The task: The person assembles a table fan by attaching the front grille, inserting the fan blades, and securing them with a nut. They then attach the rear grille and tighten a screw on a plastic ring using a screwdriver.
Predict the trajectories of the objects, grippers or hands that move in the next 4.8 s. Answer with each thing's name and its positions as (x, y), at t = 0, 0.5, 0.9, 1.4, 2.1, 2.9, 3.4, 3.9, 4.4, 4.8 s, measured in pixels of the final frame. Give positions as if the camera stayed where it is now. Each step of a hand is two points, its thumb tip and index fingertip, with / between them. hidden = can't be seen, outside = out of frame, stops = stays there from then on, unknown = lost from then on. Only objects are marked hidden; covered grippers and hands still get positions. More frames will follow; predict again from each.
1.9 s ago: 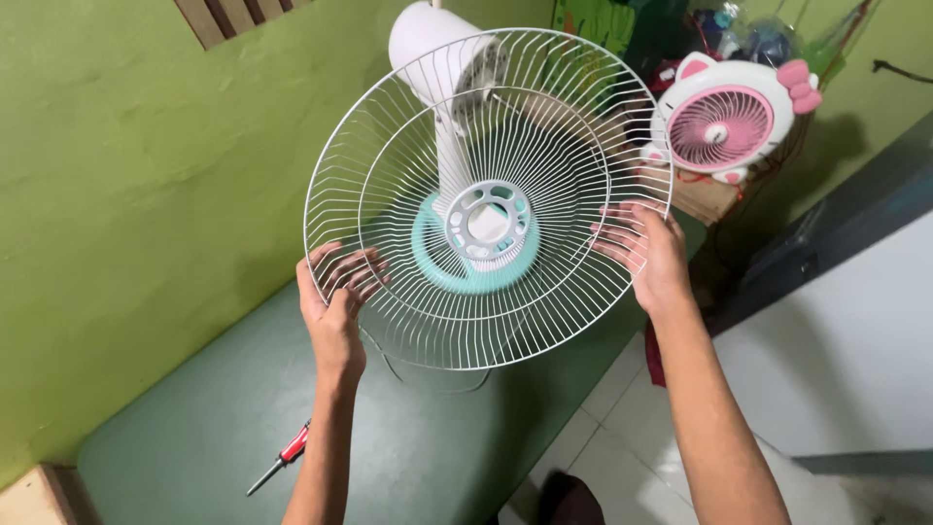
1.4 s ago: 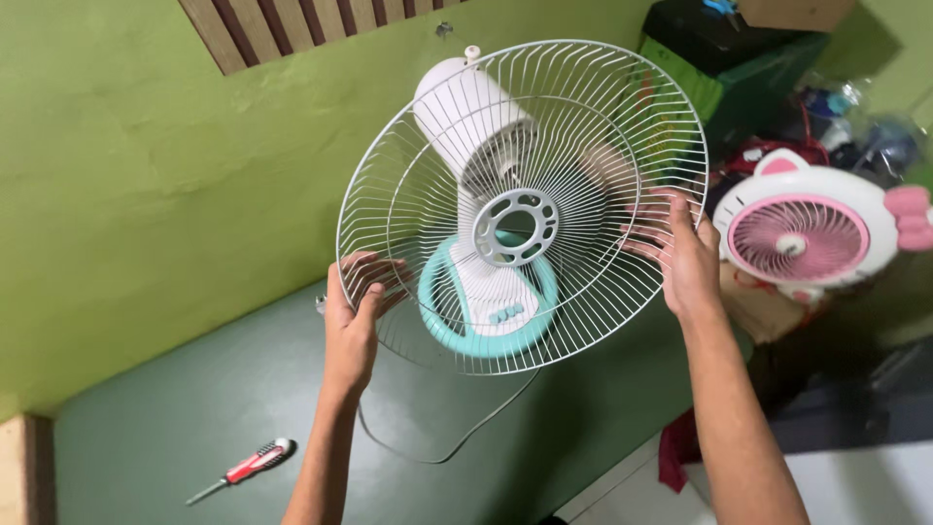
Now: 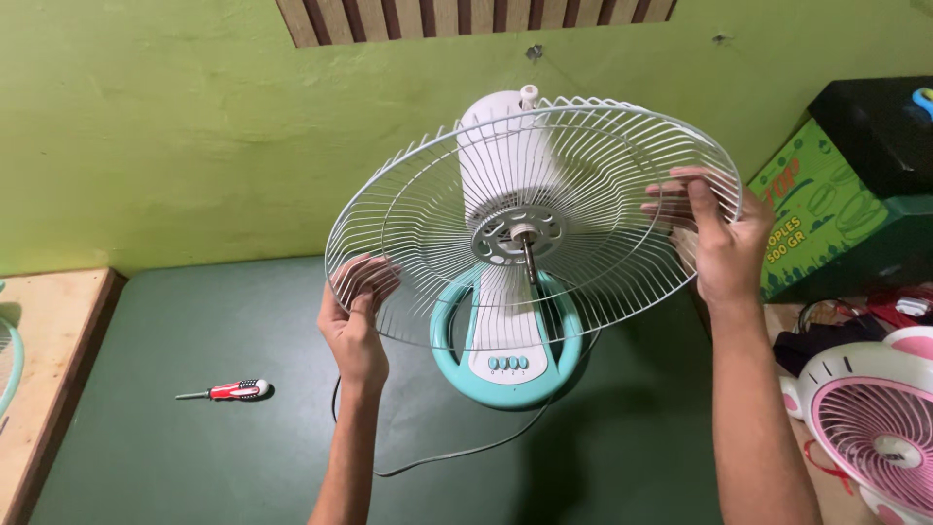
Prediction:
white wire rear fan grille: (528, 219) (526, 207) (524, 207) (534, 200) (537, 205) (548, 207) stops
left hand: (366, 288)/(365, 258) (367, 277)/(372, 259) (370, 275)/(376, 257) (382, 266)/(396, 255) (388, 263)/(391, 248) (405, 288)/(332, 253) (355, 357)/(354, 324) (192, 464)/(186, 443) outside outside
right hand: (696, 178)/(677, 175) (685, 136)/(665, 135) (672, 137)/(654, 131) (689, 137)/(669, 135) (683, 152)/(681, 149) (642, 266)/(737, 240) (558, 331)/(562, 340) (321, 382)/(322, 382) (9, 487)/(15, 484) outside

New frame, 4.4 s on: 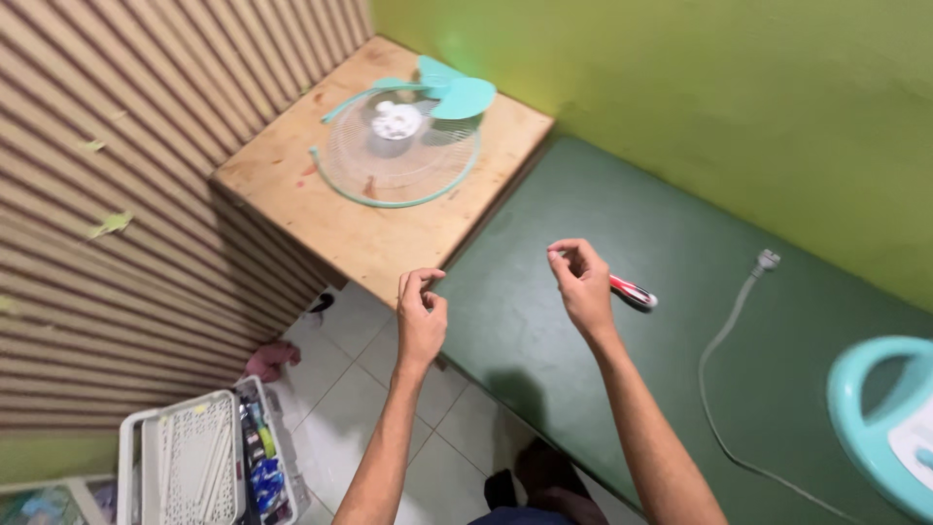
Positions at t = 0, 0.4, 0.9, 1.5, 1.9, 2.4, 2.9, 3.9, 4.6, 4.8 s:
white plastic lock nut: (401, 124) (401, 124) (401, 124) (401, 124) (401, 124) (403, 128) (440, 116) (657, 329) outside outside
left hand: (434, 295)/(439, 273) (362, 238)/(363, 220) (309, 134)/(319, 115) (348, 114)/(352, 104) (372, 134)/(374, 134) (375, 133)/(374, 135) (370, 103)/(368, 104) (640, 298)/(666, 295) outside outside
right hand: (550, 254)/(550, 253) (459, 176)/(460, 176) (409, 114)/(411, 118) (390, 107)/(396, 108) (372, 122)/(389, 109) (383, 121)/(391, 114) (414, 106)/(421, 98) (632, 337)/(705, 333) outside outside

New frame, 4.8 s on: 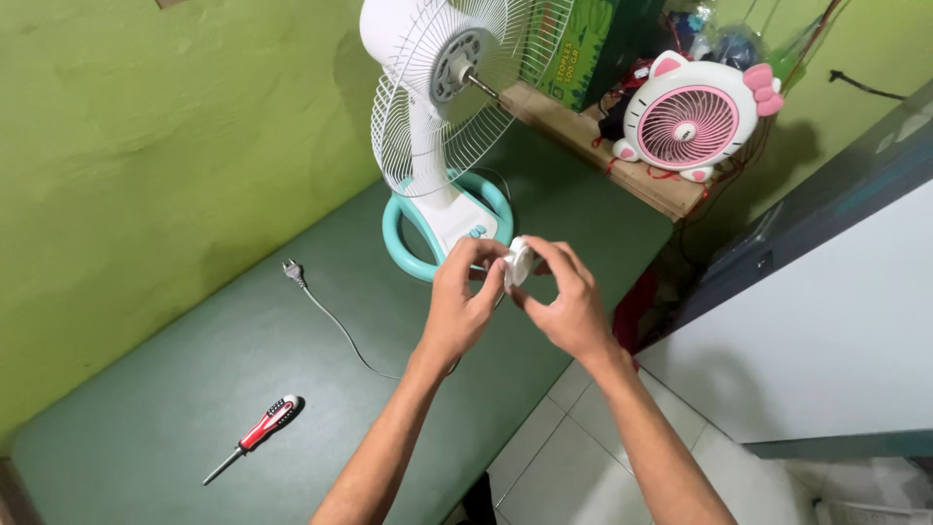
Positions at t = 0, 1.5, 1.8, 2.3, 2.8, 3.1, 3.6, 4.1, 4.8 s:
white plastic lock nut: (518, 264) (451, 63) (449, 60) (451, 52) (447, 50) (450, 49) stops
left hand: (502, 263)/(501, 255) (439, 97)/(428, 88) (453, 81)/(436, 61) (446, 71)/(438, 45) (445, 71)/(435, 45) (449, 62)/(445, 45) (449, 64)/(445, 41) (449, 63)/(447, 41) (456, 48)/(447, 33)
right hand: (510, 288)/(525, 237) (452, 90)/(457, 39) (442, 90)/(457, 53) (443, 83)/(462, 43) (460, 66)/(447, 36) (462, 62)/(451, 39) (461, 60)/(452, 43) (464, 56)/(457, 40) (457, 70)/(458, 67)

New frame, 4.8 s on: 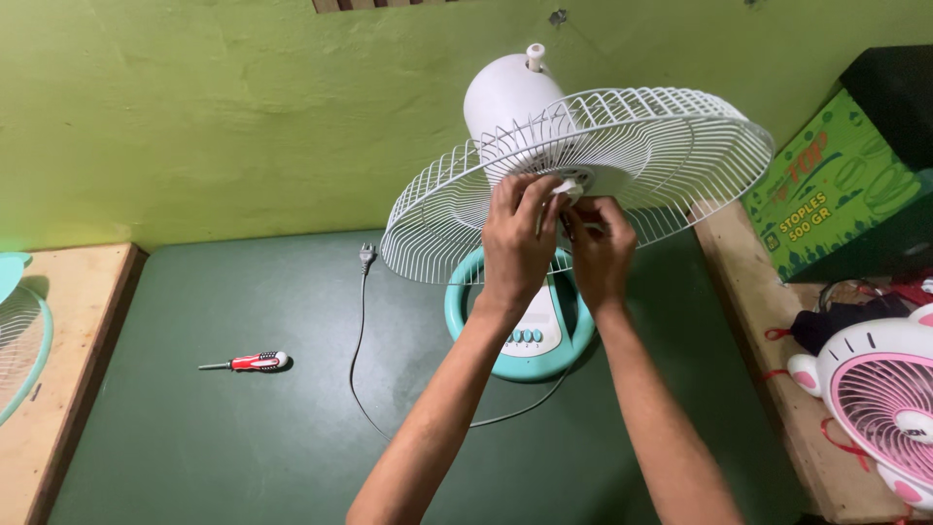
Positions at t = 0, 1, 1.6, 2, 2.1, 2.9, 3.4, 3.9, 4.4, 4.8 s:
white wire rear fan grille: (576, 175) (568, 174) (576, 176) (588, 176) (590, 176) (593, 169) (595, 173) (600, 173) (616, 171) (621, 171)
white plastic lock nut: (567, 190) hidden (567, 210) (569, 205) (570, 205) (567, 194) (560, 197) (571, 198) (579, 197) (579, 197)
left hand: (559, 197)/(553, 177) (546, 239)/(570, 214) (563, 234)/(567, 188) (577, 230)/(560, 191) (574, 228)/(563, 190) (561, 224)/(566, 191) (576, 237)/(584, 199) (562, 227)/(604, 190) (583, 215)/(555, 184) (578, 219)/(556, 184)
right hand: (567, 207)/(570, 204) (671, 183)/(776, 175) (727, 169)/(716, 170) (741, 165)/(723, 151) (745, 166)/(725, 151) (752, 136)/(734, 125) (751, 141)/(728, 131) (753, 142)/(736, 131) (769, 144)/(748, 133) (770, 144)/(750, 134)

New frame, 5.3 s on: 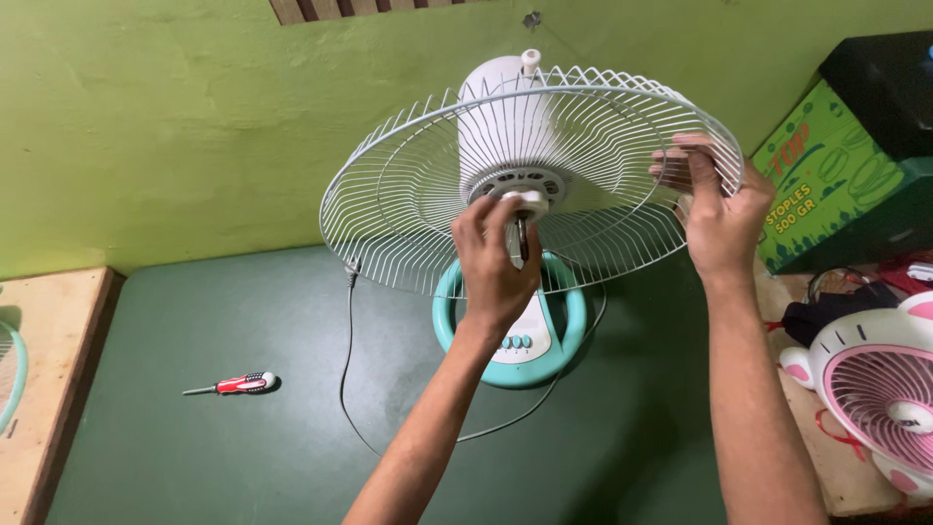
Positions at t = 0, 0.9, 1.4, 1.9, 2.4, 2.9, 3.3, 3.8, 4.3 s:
left hand: (531, 229)/(513, 195) (527, 234)/(504, 199) (526, 229)/(541, 205) (519, 230)/(496, 197) (517, 231)/(521, 199) (517, 241)/(531, 200) (519, 229)/(512, 191) (514, 226)/(507, 193) (519, 226)/(504, 185)

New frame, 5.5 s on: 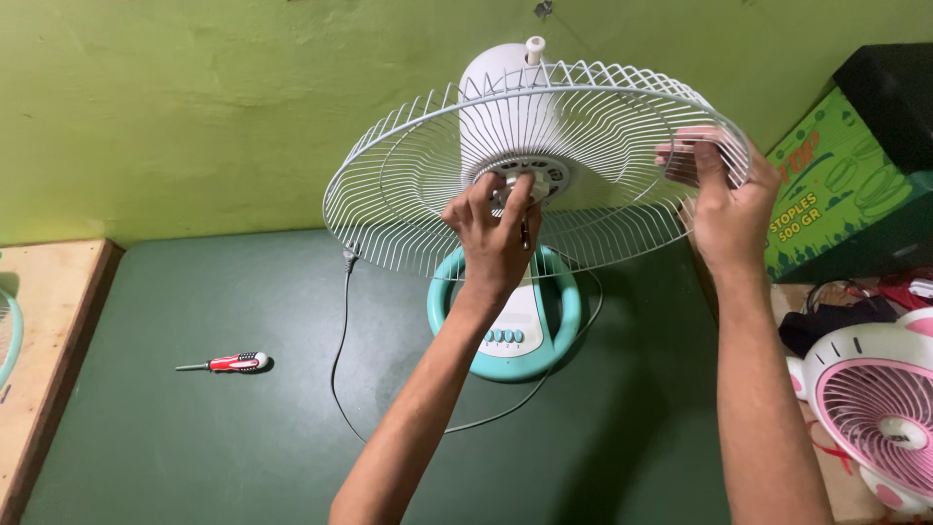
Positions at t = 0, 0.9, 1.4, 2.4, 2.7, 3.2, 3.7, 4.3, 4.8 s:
white wire rear fan grille: (532, 168) (532, 168) (529, 169) (559, 151) (559, 151) (559, 151) hidden hidden hidden
left hand: (535, 202)/(529, 177) (511, 212)/(511, 179) (513, 207)/(515, 171) (410, 271)/(394, 246) (404, 318)/(402, 298) (145, 447)/(148, 432) outside outside outside
right hand: (699, 138)/(681, 135) (701, 136)/(692, 128) (701, 137)/(685, 137) (660, 196)/(677, 188) (560, 276)/(564, 263) (242, 370)/(233, 372) outside outside outside

